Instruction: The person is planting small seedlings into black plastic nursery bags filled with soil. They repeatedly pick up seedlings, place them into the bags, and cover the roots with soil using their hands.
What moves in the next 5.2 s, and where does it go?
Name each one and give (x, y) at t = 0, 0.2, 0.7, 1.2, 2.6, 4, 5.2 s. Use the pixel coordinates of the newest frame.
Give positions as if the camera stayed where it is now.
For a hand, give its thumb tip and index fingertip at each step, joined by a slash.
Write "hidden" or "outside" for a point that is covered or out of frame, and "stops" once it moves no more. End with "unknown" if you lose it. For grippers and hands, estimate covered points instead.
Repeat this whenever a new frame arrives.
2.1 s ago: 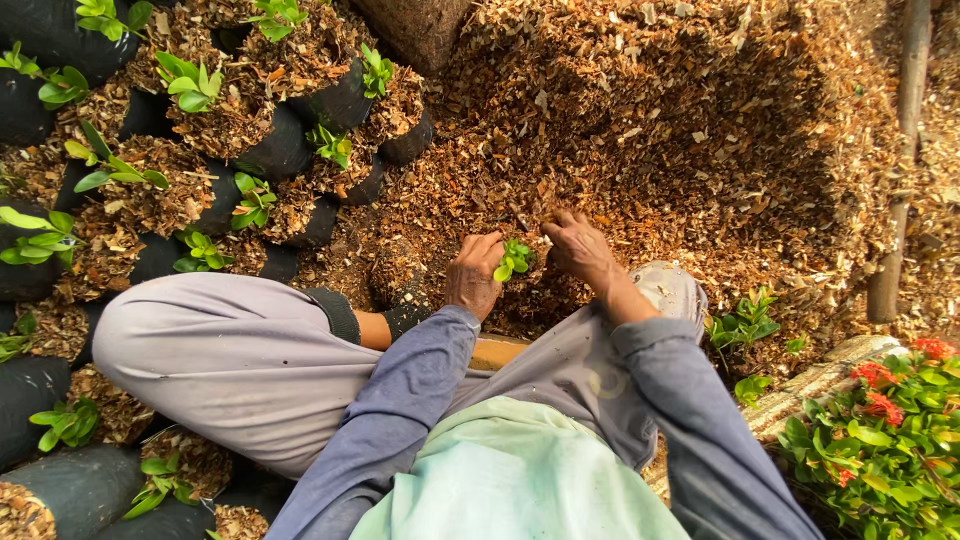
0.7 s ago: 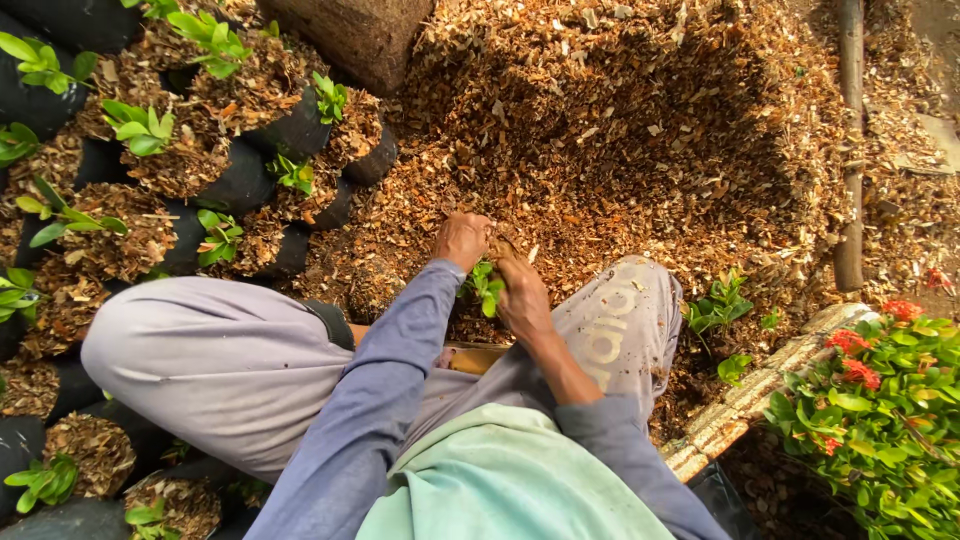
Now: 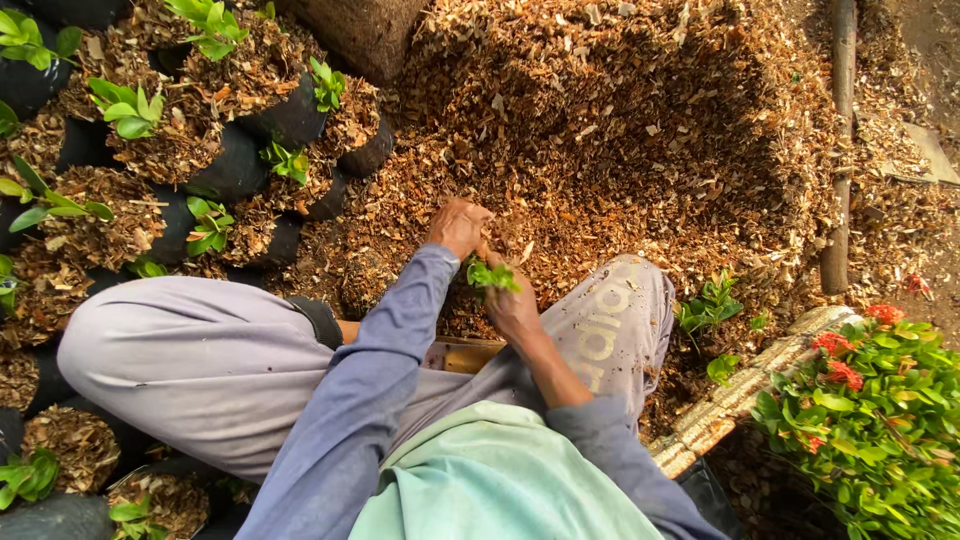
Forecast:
black nursery bag with green seedling: (487, 274) (487, 266) (474, 255) (474, 252) (479, 252) (469, 264) (478, 242)
left hand: (475, 222)/(478, 225) (479, 221)/(487, 195) (472, 227)/(465, 236) (469, 219)/(472, 237) (490, 255)/(453, 196) (463, 213)/(463, 231) (477, 232)/(459, 201)
right hand: (498, 261)/(491, 235) (492, 262)/(490, 261) (494, 274)/(475, 246) (486, 277)/(480, 249) (523, 247)/(527, 236) (485, 253)/(485, 226) (525, 232)/(528, 212)

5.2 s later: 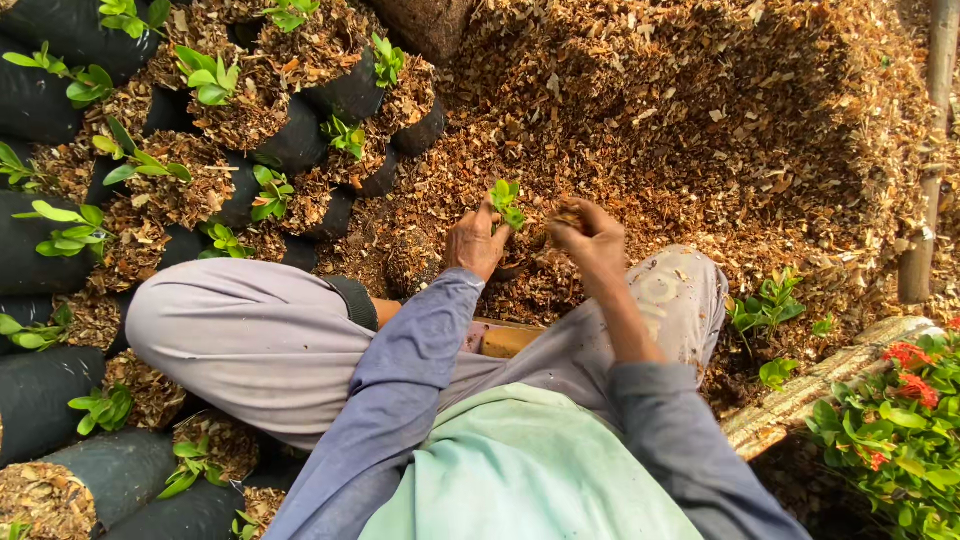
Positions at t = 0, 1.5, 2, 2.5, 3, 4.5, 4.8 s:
black nursery bag with green seedling: (507, 237) (502, 261) (502, 248) (497, 254) (499, 264) (525, 239) (512, 239)
left hand: (507, 227)/(490, 194) (468, 240)/(468, 249) (511, 240)/(489, 197) (474, 214)/(472, 187) (489, 224)/(492, 228) (492, 231)/(489, 244) (285, 189)/(282, 186)
right hand: (556, 229)/(560, 208) (537, 212)/(519, 198) (559, 246)/(548, 245) (518, 272)/(520, 241) (525, 263)/(514, 240) (542, 249)/(540, 247) (548, 222)/(547, 219)

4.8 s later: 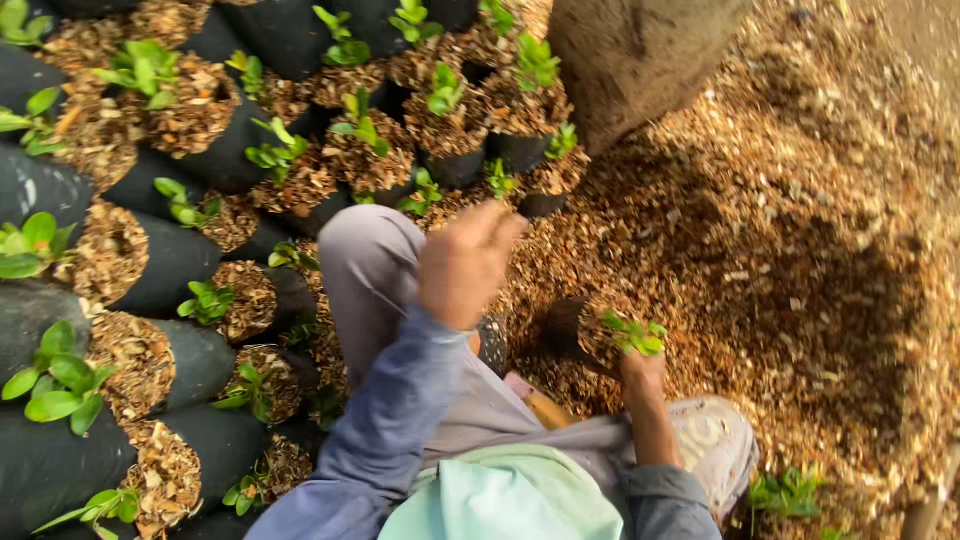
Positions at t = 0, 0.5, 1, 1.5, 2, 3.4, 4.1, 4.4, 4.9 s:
black nursery bag with green seedling: (591, 333) (528, 80) (348, 81) (289, 97) stops
black plastic nursery bag: hidden hidden hidden hidden hidden (806, 499) (719, 385) (704, 342) (685, 331)
left hand: (520, 221)/(506, 215) (391, 113)/(374, 100) (405, 154)/(390, 126) (346, 142)/(333, 122) (734, 432)/(737, 405) (823, 497)/(811, 501) (726, 424)/(716, 371) (693, 333)/(695, 333) (644, 291)/(628, 278)
right hand: (626, 334)/(624, 330) (574, 111)/(554, 83) (331, 51)/(332, 57) (442, 161)/(450, 135) (672, 463)/(679, 439) outside/(810, 529) (704, 386)/(687, 380) (719, 381)/(734, 354) (717, 373)/(716, 364)

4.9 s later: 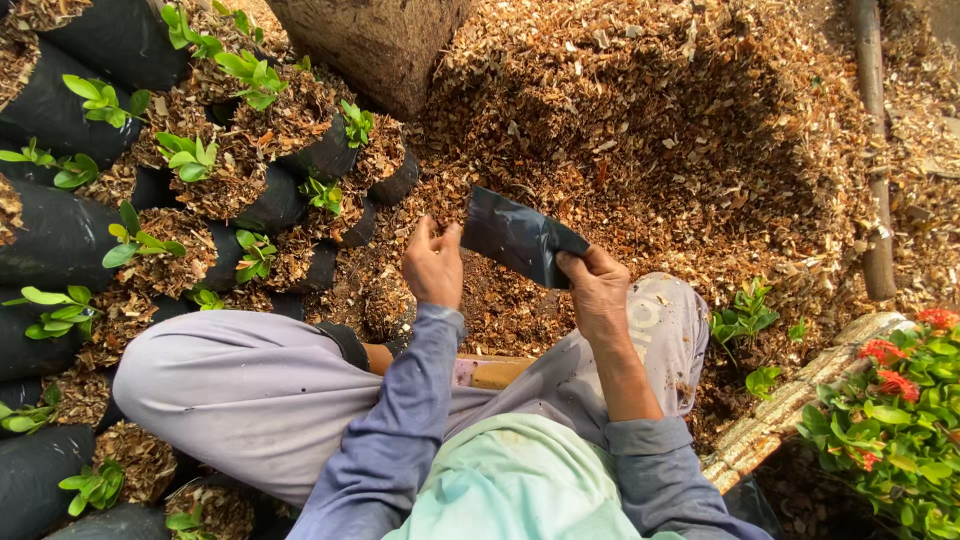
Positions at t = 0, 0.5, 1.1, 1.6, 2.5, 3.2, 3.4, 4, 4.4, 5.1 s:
black plastic nursery bag: (519, 237) (524, 288) (498, 279) (540, 231) (580, 241) (582, 286) (584, 272) (568, 264) (520, 263) (470, 249)
left hand: (457, 224)/(445, 217) (500, 260)/(498, 251) (481, 265)/(483, 264) (506, 271)/(500, 249) (526, 300)/(530, 293) (521, 242)/(522, 181) (511, 219)/(542, 173) (511, 224)/(517, 212) (513, 250)/(483, 232) (457, 250)/(440, 242)
right hand: (562, 259)/(560, 251) (540, 269)/(534, 267) (515, 270)/(521, 246) (547, 232)/(549, 230) (594, 207)/(579, 197) (581, 250)/(553, 238) (591, 248)/(560, 238) (545, 232)/(532, 238) (503, 268)/(522, 261) (829, 236)/(808, 272)

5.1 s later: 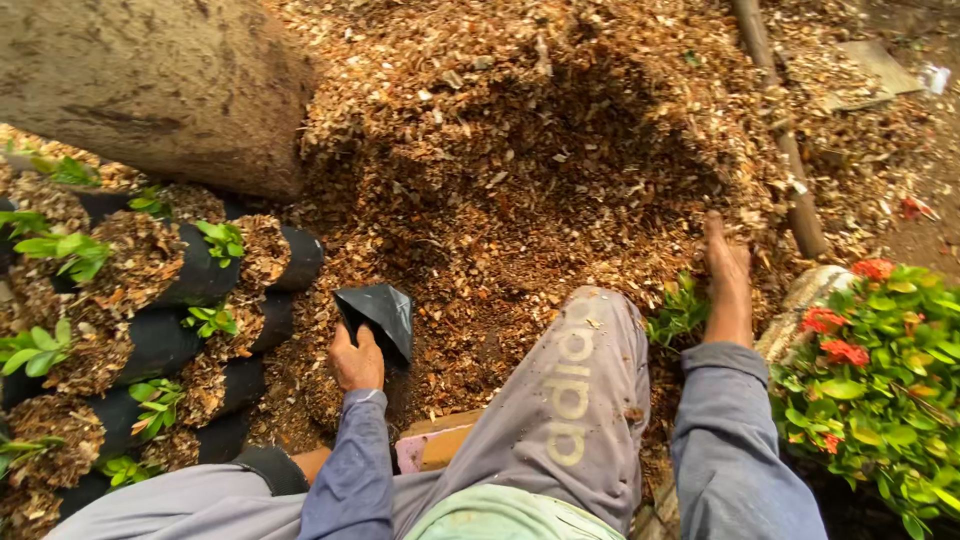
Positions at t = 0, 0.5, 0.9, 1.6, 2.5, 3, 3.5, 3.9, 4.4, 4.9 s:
black plastic nursery bag: (378, 320) (380, 310) (385, 308) (402, 307) (377, 317) (383, 299) (379, 318) (382, 322) (367, 321) (360, 320)
left hand: (363, 325)/(346, 321) (361, 318)/(354, 321) (366, 315)/(364, 320) (375, 323)/(384, 333) (357, 321)/(353, 340) (362, 313)/(369, 329) (340, 299)/(334, 291) (364, 284)/(359, 277) (350, 327)/(354, 333) (420, 337)/(416, 344)
right hand: (714, 216)/(711, 250) (537, 237)/(569, 195) (433, 287)/(430, 257) (391, 307)/(407, 306) (446, 285)/(451, 258) (371, 325)/(359, 314) (430, 288)/(433, 261) (455, 296)/(437, 288) (357, 328)/(337, 313) (412, 338)/(376, 323)

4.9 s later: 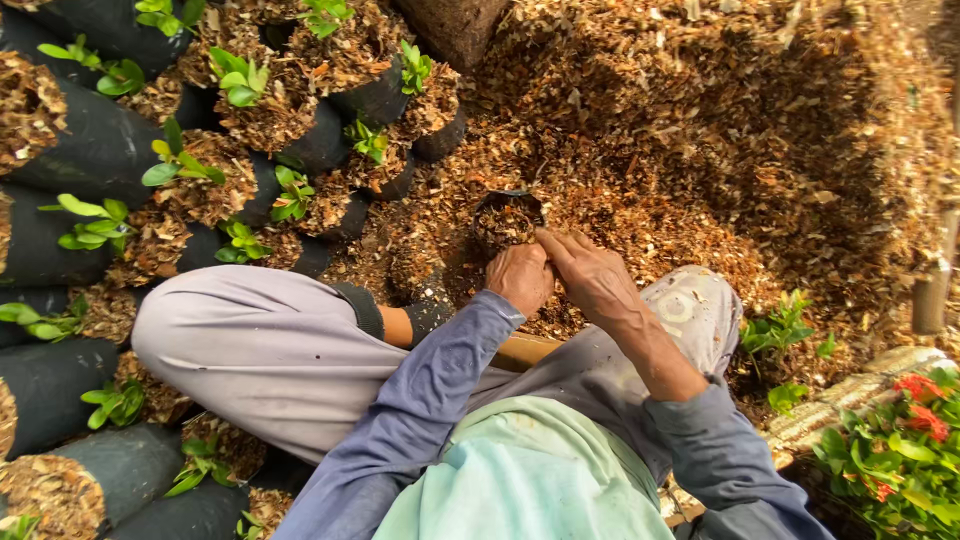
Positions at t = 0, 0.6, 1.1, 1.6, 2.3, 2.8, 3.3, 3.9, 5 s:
black plastic nursery bag: (510, 225) (505, 223) (500, 224) (503, 223) (521, 220) (535, 237) (536, 250) (529, 241) (549, 237)
left hand: (547, 266)/(540, 270) (489, 243)/(479, 249) (486, 223)/(485, 232) (479, 229)/(471, 231) (483, 229)/(485, 203) (504, 249)/(501, 253) (507, 254)/(504, 253) (505, 262)/(493, 212) (508, 240)/(509, 201)
right hand: (565, 261)/(541, 233) (562, 281)/(540, 236) (515, 221)/(496, 203) (528, 311)/(514, 304) (598, 198)/(604, 196) (570, 221)/(571, 236) (532, 264)/(531, 261) (521, 262)/(522, 256) (531, 252)/(534, 250)

